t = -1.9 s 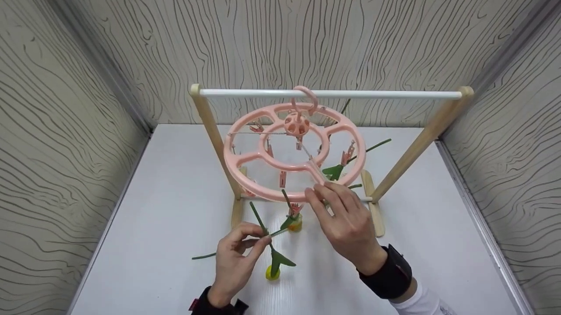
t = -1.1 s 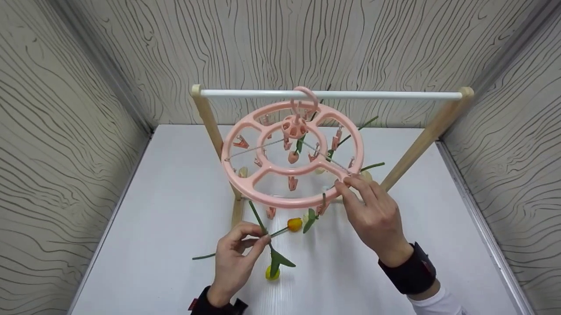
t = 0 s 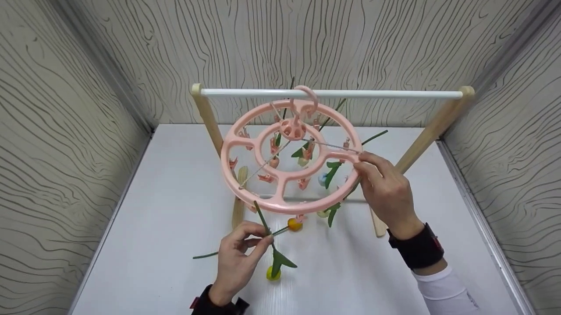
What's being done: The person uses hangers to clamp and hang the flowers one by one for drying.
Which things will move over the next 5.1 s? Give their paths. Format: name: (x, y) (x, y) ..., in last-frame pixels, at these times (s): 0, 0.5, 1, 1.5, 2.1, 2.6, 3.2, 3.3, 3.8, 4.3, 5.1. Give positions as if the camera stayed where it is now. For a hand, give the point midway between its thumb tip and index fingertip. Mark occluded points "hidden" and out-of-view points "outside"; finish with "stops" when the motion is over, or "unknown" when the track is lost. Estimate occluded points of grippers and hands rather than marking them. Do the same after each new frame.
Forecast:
yellow tulip with green leaves: (273, 249) (274, 248) (274, 248) (273, 247) (273, 247) (272, 248) (272, 247) (272, 247) (272, 247) (275, 243) (287, 237)
left hand: (279, 242) (280, 242) (280, 242) (280, 242) (279, 241) (278, 242) (278, 242) (278, 242) (278, 242) (281, 239) (294, 236)
right hand: (363, 174) (363, 174) (363, 173) (363, 173) (373, 197) (321, 238) (290, 221) (289, 218) (293, 218) (295, 225) (301, 229)

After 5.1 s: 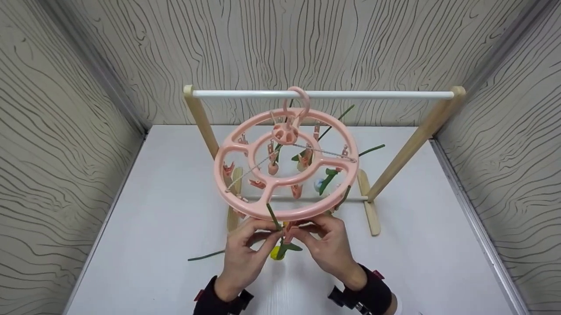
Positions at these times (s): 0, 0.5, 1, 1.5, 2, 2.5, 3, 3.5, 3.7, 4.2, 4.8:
yellow tulip with green leaves: (281, 238) (286, 239) (291, 237) (293, 234) (292, 233) (284, 228) stops
orange tulip with bare stem: (248, 243) (248, 243) (248, 243) (248, 243) (248, 243) (248, 243) (248, 243) (250, 245) (251, 247) (254, 254) (263, 264)
left hand: (289, 237) (292, 236) (292, 237) (282, 242) (275, 241) (267, 246) (261, 249) (259, 257) (259, 257) (260, 262) (267, 271)
right hand: (296, 230) (296, 232) (300, 234) (303, 230) (302, 230) (307, 233) (313, 247) (319, 257) (319, 257) (320, 260) (308, 270)

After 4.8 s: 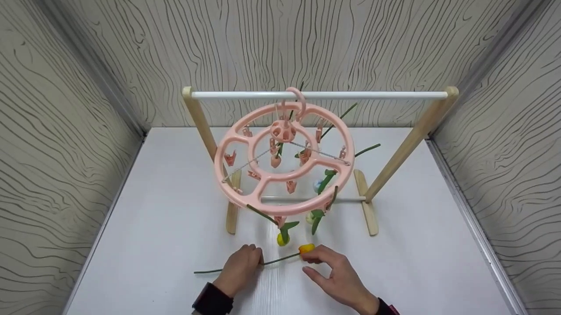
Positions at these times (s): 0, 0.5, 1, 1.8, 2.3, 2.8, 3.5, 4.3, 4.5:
orange tulip with bare stem: (262, 263) (270, 270) (279, 270) (281, 248) (283, 241) (282, 239) (275, 235) (253, 235) (251, 235)
left hand: (266, 272) (277, 277) (284, 277) (300, 269) (291, 252) (289, 245) (285, 244) (264, 243) (261, 242)
right hand: (307, 270) (302, 275) (305, 276) (315, 267) (312, 265) (303, 268) (307, 252) (273, 241) (274, 229)

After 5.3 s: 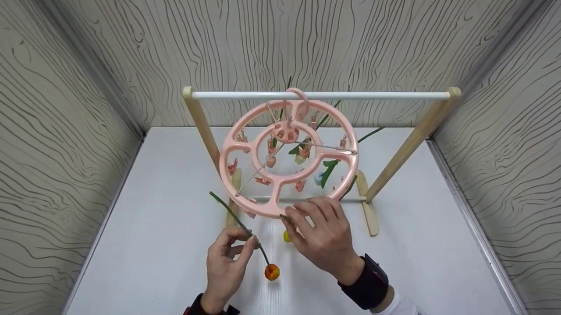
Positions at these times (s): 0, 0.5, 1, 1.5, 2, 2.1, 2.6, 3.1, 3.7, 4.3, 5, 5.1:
right hand: (292, 220) (310, 221) (323, 217) (332, 212) (333, 212) (332, 213) (330, 218) (334, 243) (287, 244) (273, 222) (265, 224) (265, 224)

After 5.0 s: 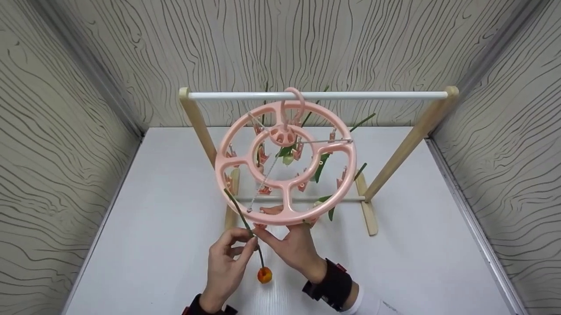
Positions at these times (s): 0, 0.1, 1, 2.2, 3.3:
orange tulip with bare stem: (252, 235) (252, 235) (248, 235) (266, 234) (282, 237)
left hand: (263, 243) (263, 244) (259, 244) (278, 244) (292, 246)
right hand: (264, 225) (264, 225) (267, 228) (294, 241) (294, 240)

